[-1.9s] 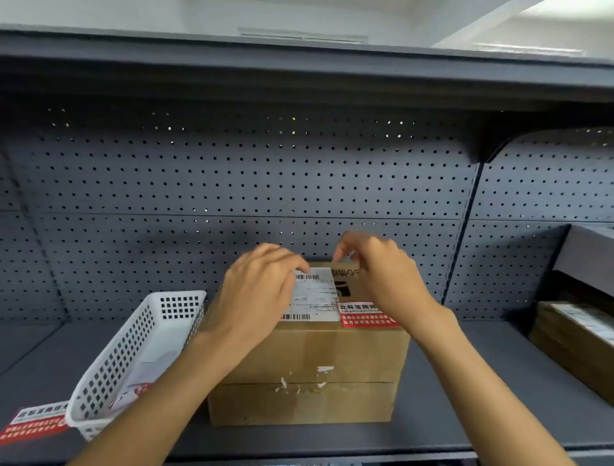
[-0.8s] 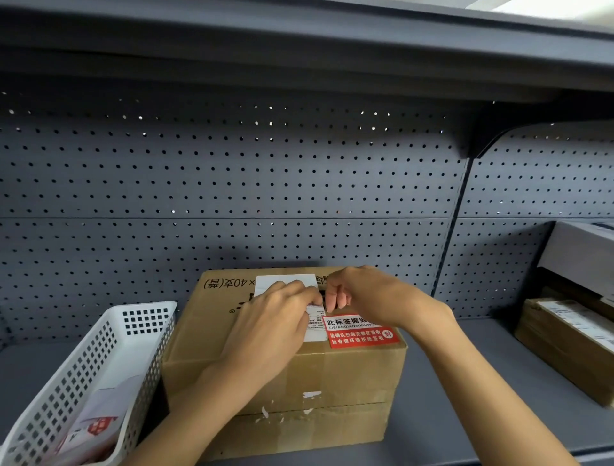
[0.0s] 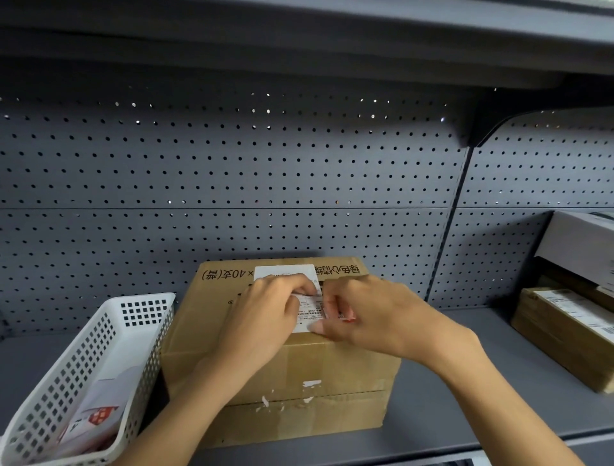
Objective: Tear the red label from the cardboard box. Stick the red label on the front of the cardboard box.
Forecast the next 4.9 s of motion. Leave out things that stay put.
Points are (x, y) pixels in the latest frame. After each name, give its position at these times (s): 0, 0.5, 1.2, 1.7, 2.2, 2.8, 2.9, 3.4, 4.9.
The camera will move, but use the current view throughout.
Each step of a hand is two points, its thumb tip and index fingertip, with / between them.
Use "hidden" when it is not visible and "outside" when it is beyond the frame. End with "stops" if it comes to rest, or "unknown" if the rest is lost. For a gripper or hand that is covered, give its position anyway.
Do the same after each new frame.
red and white seal label: (347, 316) (357, 314) (370, 312) (375, 311) (396, 264) (375, 301) (360, 282) (357, 383) (297, 405)
left hand: (285, 297)/(314, 289) (286, 299)/(313, 289) (291, 297)/(314, 290) (292, 296)/(315, 289) (291, 294)/(315, 290) (347, 277)/(343, 285) (341, 279)/(333, 286) (334, 388)/(322, 376) (277, 383)/(269, 384)
right hand: (311, 324)/(335, 320) (323, 313)/(326, 308) (353, 291)/(365, 297) (373, 281)/(392, 292) (396, 235)/(410, 253) (357, 275)/(375, 283) (349, 302)/(367, 305) (338, 453)/(355, 366) (323, 386)/(331, 396)

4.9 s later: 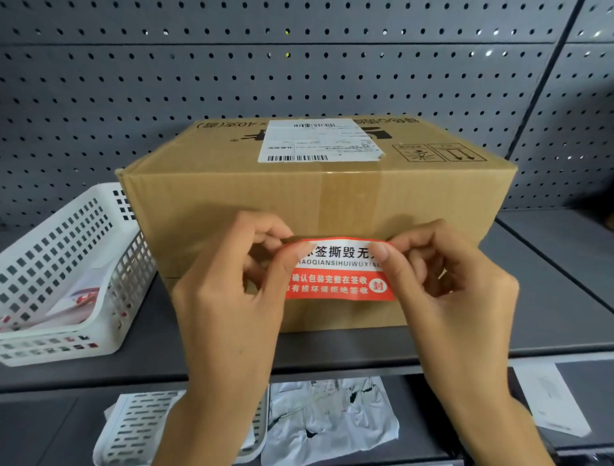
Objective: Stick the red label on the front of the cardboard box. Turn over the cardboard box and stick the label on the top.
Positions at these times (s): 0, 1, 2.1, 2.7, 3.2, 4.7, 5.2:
red and white seal label: (335, 269) (331, 265) (323, 263) (323, 263) (323, 263) (322, 99) (323, 104)
brown cardboard box with shipping label: (317, 221) (317, 221) (317, 221) (328, 203) (326, 185) (322, 191) (322, 191)
left hand: (304, 235)/(292, 233) (304, 235)/(268, 241) (254, 230)/(208, 207) (267, 150)/(184, 6) (262, 68)/(228, 43) (305, 99)/(307, 81) (328, 108)/(282, 101)
right hand: (375, 243)/(386, 262) (362, 232)/(391, 258) (393, 230)/(421, 255) (443, 163)/(466, 131) (433, 95)/(417, 77) (357, 97)/(343, 84) (341, 98)/(328, 106)

